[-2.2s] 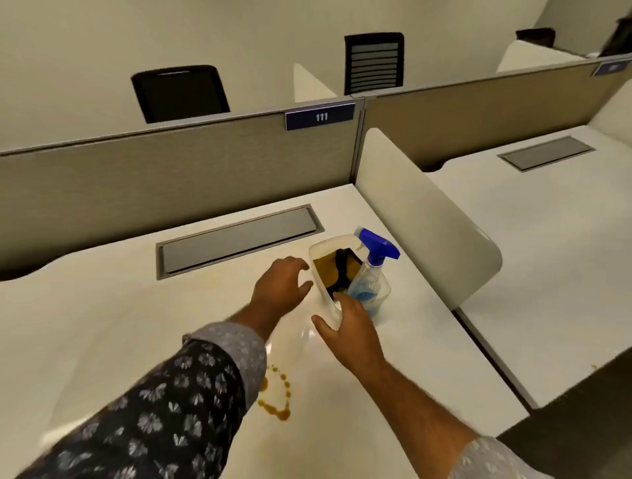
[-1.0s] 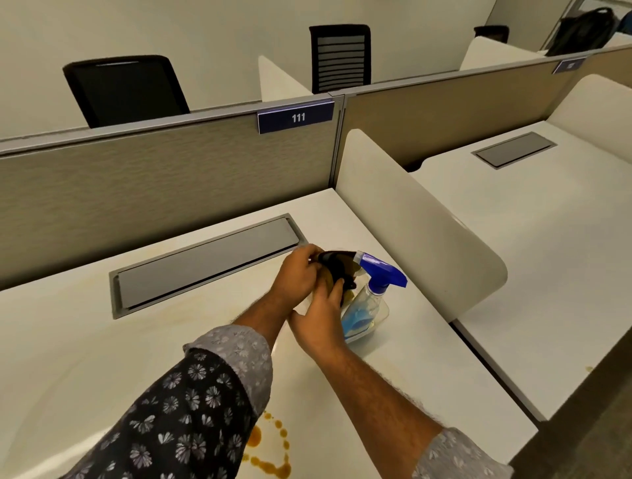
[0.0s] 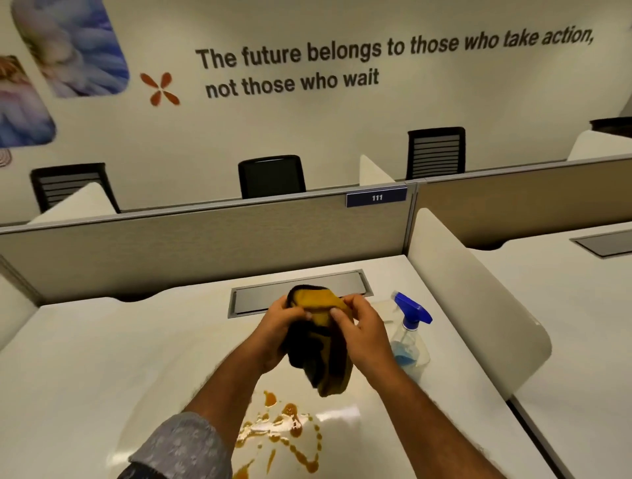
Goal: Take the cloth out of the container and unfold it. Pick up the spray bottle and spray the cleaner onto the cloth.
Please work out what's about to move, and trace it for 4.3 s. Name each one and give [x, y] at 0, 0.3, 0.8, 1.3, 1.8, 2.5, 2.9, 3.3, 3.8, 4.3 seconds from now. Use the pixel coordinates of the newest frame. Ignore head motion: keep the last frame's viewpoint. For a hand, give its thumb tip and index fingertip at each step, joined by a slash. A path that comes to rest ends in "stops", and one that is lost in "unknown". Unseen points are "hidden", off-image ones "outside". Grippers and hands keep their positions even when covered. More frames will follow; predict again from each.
yellow cloth with black trim: [318, 336] [315, 356] [314, 381] [319, 383] [324, 396] [318, 386] [287, 393] [298, 396] [313, 388] [300, 367]
clear spray bottle with blue nozzle: [406, 338] [406, 338] [406, 338] [406, 338] [406, 338] [406, 338] [406, 338] [406, 338] [405, 346] [401, 324]
left hand: [313, 314]/[314, 303] [314, 353]/[312, 325] [303, 343]/[306, 334] [228, 324]/[288, 339] [266, 385]/[247, 352] [274, 376]/[273, 361] [264, 350]/[260, 332] [262, 327]/[251, 324] [283, 306]/[284, 302] [270, 280]/[282, 277]
right hand: [333, 304]/[336, 302] [337, 297]/[333, 293] [325, 368]/[334, 325] [334, 341]/[332, 346] [336, 332]/[337, 325] [338, 334]/[330, 317] [333, 330]/[327, 335] [357, 316]/[353, 316] [399, 328]/[418, 305] [381, 299]/[382, 295]

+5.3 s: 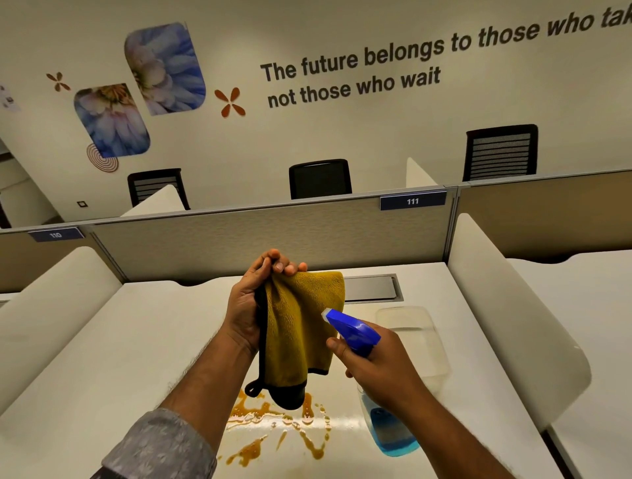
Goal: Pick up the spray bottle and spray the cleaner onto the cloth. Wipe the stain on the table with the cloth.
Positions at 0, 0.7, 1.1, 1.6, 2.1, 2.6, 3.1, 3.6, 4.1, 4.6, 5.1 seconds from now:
yellow cloth with black trim: [296, 331] [294, 347] [299, 374] [289, 411] [282, 439] [243, 449] [225, 457] [293, 471] [335, 418] [261, 389] [234, 456]
clear spray bottle with blue nozzle: [378, 390] [389, 412] [446, 420] [458, 433] [460, 443] stops
left hand: [271, 260]/[283, 255] [269, 274]/[280, 270] [277, 297]/[287, 296] [264, 325]/[275, 322] [259, 346]/[270, 343] [224, 348]/[233, 348] [202, 360]/[211, 354] [192, 375]/[194, 359] [191, 376]/[194, 360] [188, 377]/[193, 360] [182, 379]/[191, 362]
right hand: [334, 344]/[340, 336] [345, 361]/[352, 354] [429, 379]/[434, 362] [438, 422]/[469, 374] [457, 454]/[496, 388] [259, 432]/[300, 373] [228, 435]/[237, 432] [310, 459]/[319, 452] [309, 416]/[342, 425] [220, 420]/[245, 413] outside/[227, 462]

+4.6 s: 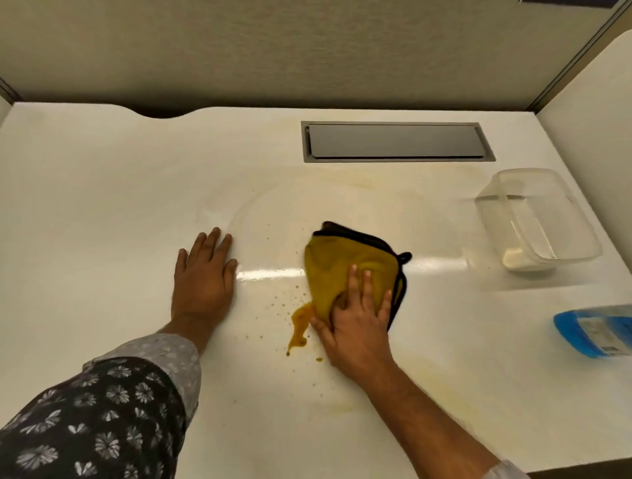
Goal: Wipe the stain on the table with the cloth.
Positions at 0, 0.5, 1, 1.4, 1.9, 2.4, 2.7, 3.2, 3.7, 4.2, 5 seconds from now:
yellow cloth with black trim: [354, 275] [351, 359] [287, 332] [370, 372] [424, 306] [291, 222] [285, 294] [387, 205] [322, 181] [275, 254] [467, 347]
left hand: [227, 261]/[224, 236] [217, 263]/[221, 239] [215, 262]/[218, 239] [216, 263]/[221, 240] [218, 264]/[222, 238] [211, 264]/[213, 236] [215, 265]/[212, 243] [222, 261]/[214, 240] [224, 262]/[213, 239] [209, 267]/[203, 236] [228, 267]/[213, 243]
right hand: [311, 318]/[325, 301] [334, 395]/[336, 363] [244, 386]/[241, 334] [346, 408]/[347, 356] [382, 298]/[399, 274] [263, 247]/[256, 224] [266, 336]/[247, 306] [355, 209]/[370, 185] [319, 166]/[316, 162] [257, 294]/[238, 272] [407, 339]/[442, 315]

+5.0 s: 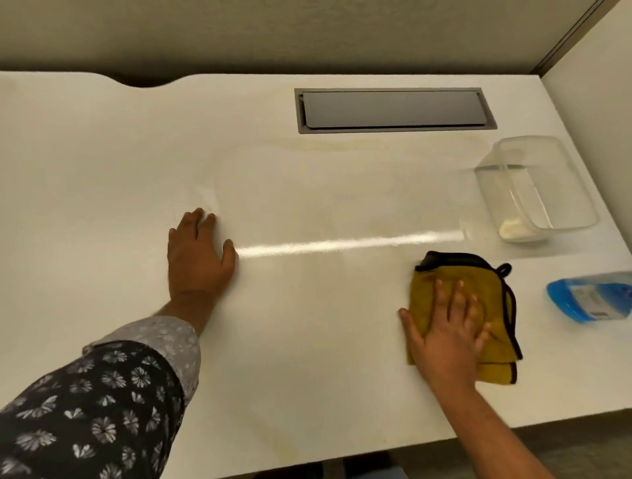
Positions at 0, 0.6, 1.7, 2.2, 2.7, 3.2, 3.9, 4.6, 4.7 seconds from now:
yellow cloth with black trim: [462, 316] [413, 222] [297, 372] [339, 341] [329, 260] [259, 238] [295, 270] [237, 295] [274, 332]
left hand: [225, 243]/[208, 219] [227, 243]/[210, 218] [243, 262]/[241, 238] [268, 300]/[283, 297] [196, 335]/[177, 305] [190, 341]/[163, 309] [177, 345]/[162, 311] [180, 344]/[167, 311] [180, 344]/[169, 309]
right hand: [404, 310]/[438, 286] [372, 221]/[395, 198] [291, 368]/[275, 362] [374, 308]/[338, 300] [348, 238]/[337, 218] [221, 242]/[219, 219] [282, 306]/[262, 279] [237, 324]/[223, 312] [269, 331]/[259, 328]

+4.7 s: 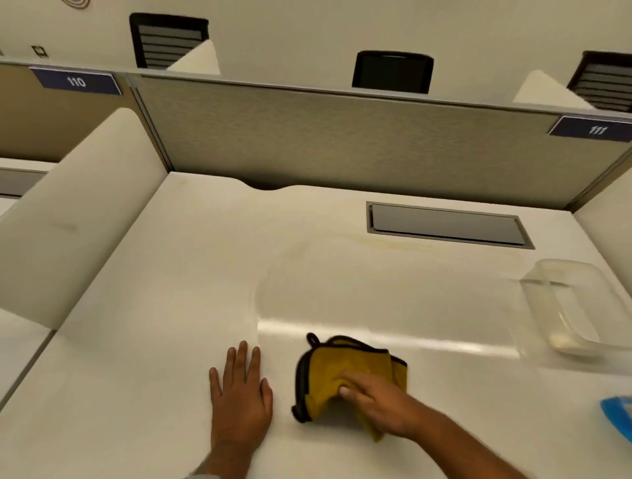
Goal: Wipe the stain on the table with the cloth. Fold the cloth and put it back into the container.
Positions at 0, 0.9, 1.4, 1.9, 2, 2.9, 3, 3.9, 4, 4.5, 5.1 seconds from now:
yellow cloth with black trim: [348, 380] [467, 408] [551, 372] [545, 350] [544, 347] [591, 274] [586, 278] [615, 297] stops
clear spray bottle with blue nozzle: [619, 415] [619, 415] [619, 415] [619, 415] [619, 415] [619, 415] [619, 415] [619, 415] [619, 415] [619, 415] [615, 392]
left hand: [262, 382]/[254, 352] [433, 376]/[422, 356] [517, 375]/[488, 322] [459, 323]/[474, 319] [460, 310]/[481, 317] [560, 270]/[558, 268] [562, 276]/[550, 273] [555, 340]/[557, 321] [567, 355]/[569, 335] outside/[631, 392] outside
right hand: [340, 383]/[329, 380] [518, 378]/[481, 363] [586, 364]/[566, 341] [589, 352]/[576, 345] [585, 345]/[567, 330] [625, 267]/[622, 261] [618, 269]/[612, 264] [578, 350]/[579, 327] [586, 377]/[587, 354] outside outside

